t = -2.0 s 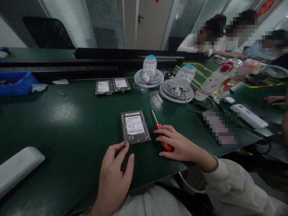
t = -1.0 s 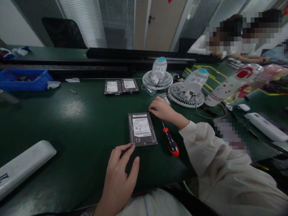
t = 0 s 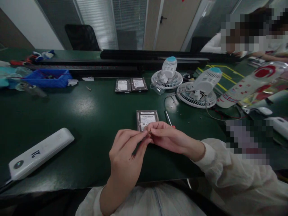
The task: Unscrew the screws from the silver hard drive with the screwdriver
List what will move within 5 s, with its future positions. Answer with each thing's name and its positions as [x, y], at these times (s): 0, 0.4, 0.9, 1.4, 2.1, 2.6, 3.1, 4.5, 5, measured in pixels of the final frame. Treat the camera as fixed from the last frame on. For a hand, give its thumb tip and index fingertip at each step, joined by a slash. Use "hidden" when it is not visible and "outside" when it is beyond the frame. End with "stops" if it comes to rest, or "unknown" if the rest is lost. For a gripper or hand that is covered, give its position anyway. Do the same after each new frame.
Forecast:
tiny silver screw: [148, 133] [147, 136] [147, 141] [146, 141] [144, 138] [146, 131] [139, 121] [138, 123] [138, 124]
left hand: [146, 137]/[149, 134] [146, 136]/[149, 138] [145, 140]/[146, 146] [143, 138]/[144, 145] [142, 136]/[143, 143] [131, 134]/[135, 137] [137, 139]/[137, 130] [138, 141]/[141, 129] [140, 140]/[140, 130]
right hand: [150, 130]/[150, 133] [147, 136]/[145, 138] [146, 142]/[146, 144] [146, 142]/[148, 143] [142, 138]/[147, 140] [145, 129]/[148, 133] [139, 122]/[140, 124] [144, 120]/[139, 124] [144, 123]/[137, 125]

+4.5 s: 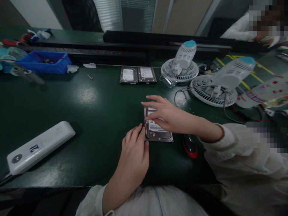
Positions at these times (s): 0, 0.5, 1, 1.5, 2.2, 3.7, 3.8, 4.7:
red and black screwdriver: [189, 141] [189, 141] [189, 141] [189, 141] [189, 141] [174, 93] stops
left hand: [145, 141]/[148, 128] [147, 141]/[147, 128] [146, 137]/[148, 130] [145, 135]/[148, 131] [149, 139]/[143, 124] [154, 144]/[149, 125] stops
right hand: [152, 118]/[146, 121] [153, 122]/[143, 122] [150, 127]/[144, 122] [163, 119]/[150, 115] [202, 143]/[184, 139] [158, 97]/[170, 60] [162, 93]/[181, 56] [161, 102]/[162, 71]

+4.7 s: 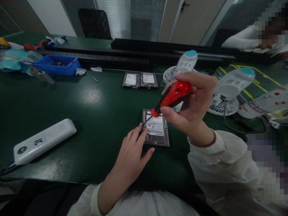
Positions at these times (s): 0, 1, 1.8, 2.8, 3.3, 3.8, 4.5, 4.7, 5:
red and black screwdriver: [168, 100] [173, 103] [175, 104] [177, 105] [179, 100] [178, 103] [176, 103] [176, 103] [174, 105]
left hand: [150, 147]/[148, 129] [149, 146]/[147, 129] [150, 146]/[147, 128] [149, 146]/[147, 129] [148, 145]/[148, 131] [148, 144]/[150, 137] stops
right hand: [157, 106]/[159, 78] [167, 100]/[164, 81] [170, 103]/[166, 84] [173, 105]/[169, 80] [167, 102]/[171, 79] [171, 99]/[170, 79] [170, 108]/[172, 71] [164, 106]/[169, 86] [168, 107]/[169, 79]

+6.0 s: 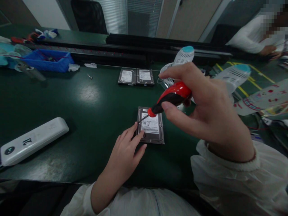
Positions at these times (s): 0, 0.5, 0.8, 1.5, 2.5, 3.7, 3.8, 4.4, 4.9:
right hand: [163, 103]/[159, 79] [160, 101]/[160, 79] [158, 103]/[156, 73] [159, 103]/[160, 71] [162, 100]/[163, 78] [167, 105]/[165, 81] [165, 104]/[165, 85] [165, 105]/[162, 81] [168, 102]/[165, 78]

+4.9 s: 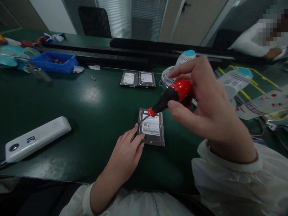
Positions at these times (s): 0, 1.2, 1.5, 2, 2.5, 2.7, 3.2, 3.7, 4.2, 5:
red and black screwdriver: [167, 99] [170, 98] [166, 101] [169, 99] [168, 105] [165, 104] [164, 101] [167, 102] [171, 98] [170, 96]
right hand: [169, 103]/[166, 80] [161, 99]/[165, 82] [164, 102]/[164, 81] [162, 102]/[169, 87] [168, 109]/[170, 93] [157, 106]/[169, 99] [159, 104]/[156, 82] [165, 104]/[156, 79] [161, 99]/[162, 82] [166, 99]/[165, 83]

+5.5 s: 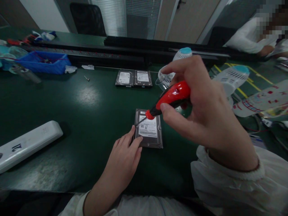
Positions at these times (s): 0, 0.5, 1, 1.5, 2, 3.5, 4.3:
right hand: [162, 104]/[157, 80] [170, 105]/[159, 79] [162, 101]/[163, 65] [165, 105]/[164, 84] [158, 100]/[167, 83] [154, 108]/[163, 88] [158, 105]/[161, 90]

